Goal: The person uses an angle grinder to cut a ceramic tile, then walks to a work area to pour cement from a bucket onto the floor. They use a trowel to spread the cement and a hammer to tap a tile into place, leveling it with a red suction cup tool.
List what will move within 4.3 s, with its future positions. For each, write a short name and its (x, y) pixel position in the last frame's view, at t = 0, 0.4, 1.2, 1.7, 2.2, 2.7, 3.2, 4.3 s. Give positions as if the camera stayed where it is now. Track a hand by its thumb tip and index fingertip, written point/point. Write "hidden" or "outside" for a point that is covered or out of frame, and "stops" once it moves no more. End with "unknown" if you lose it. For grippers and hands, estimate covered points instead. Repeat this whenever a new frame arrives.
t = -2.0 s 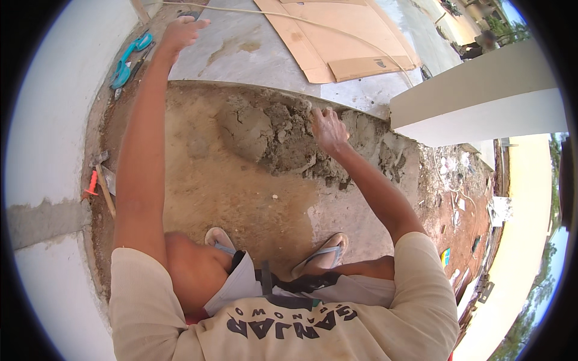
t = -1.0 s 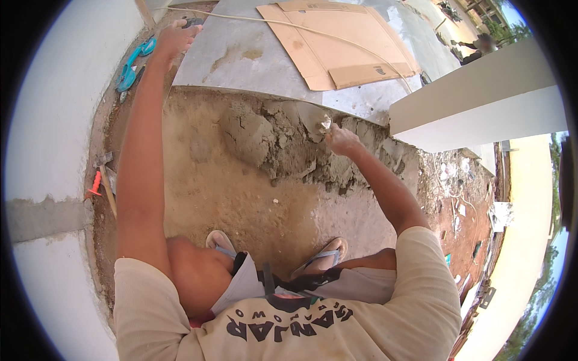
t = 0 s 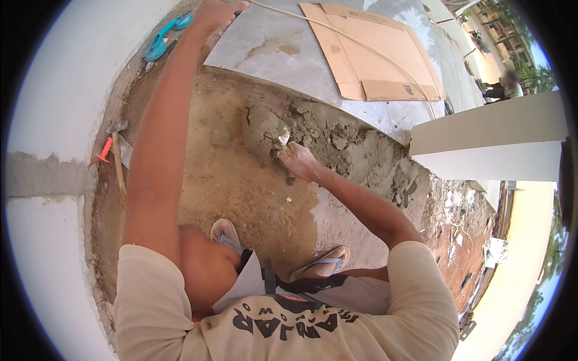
metal trowel with wooden handle: (279, 137) (306, 105) (282, 109) (287, 104) (289, 96) (270, 94) (287, 105) (276, 98)
left hand: (249, 7)/(229, 1) (246, 3)/(221, 1) (238, 5)/(212, 8) (235, 30)/(219, 21) (230, 186)/(223, 176) (253, 221)/(250, 210) stops
right hand: (279, 152)/(290, 152) (313, 137)/(323, 130) (296, 123)/(306, 121) (301, 118)/(310, 123) (295, 109)/(310, 125) (278, 102)/(296, 115) (293, 113)/(307, 128) (281, 107)/(296, 124)

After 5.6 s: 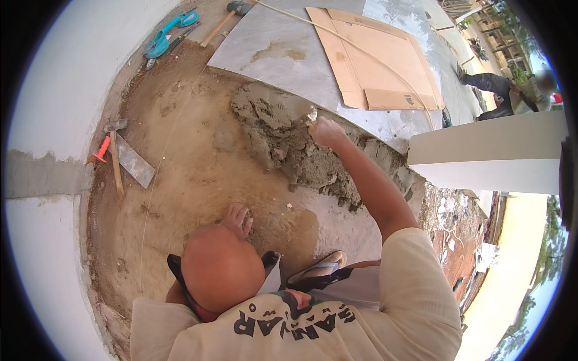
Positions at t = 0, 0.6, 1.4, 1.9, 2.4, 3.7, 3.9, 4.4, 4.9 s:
metal trowel with wooden handle: (305, 114) (320, 151) (320, 150) (317, 123) (339, 134) (346, 174) (358, 154) (373, 157) (325, 184)
right hand: (315, 128)/(323, 128) (333, 165)/(330, 174) (332, 172)/(339, 167) (327, 140)/(336, 140) (345, 146)/(353, 149) (358, 193)/(366, 189) (365, 175)/(373, 174) (376, 173)/(381, 177) (335, 200)/(335, 212)

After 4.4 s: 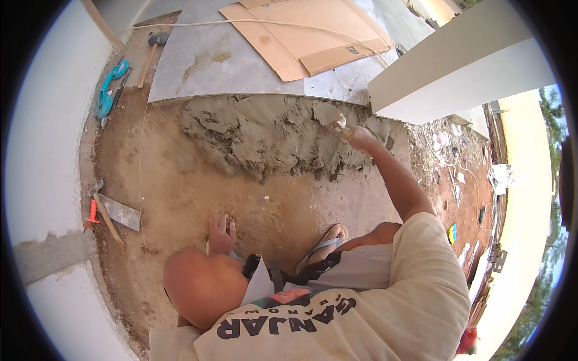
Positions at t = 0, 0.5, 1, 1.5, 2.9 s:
metal trowel with wooden handle: (333, 118) (290, 164) (279, 169) (297, 128) (328, 116)
right hand: (342, 133)/(350, 135) (304, 176)/(311, 188) (298, 182)/(305, 176) (314, 144)/(323, 138) (340, 130)/(347, 134)

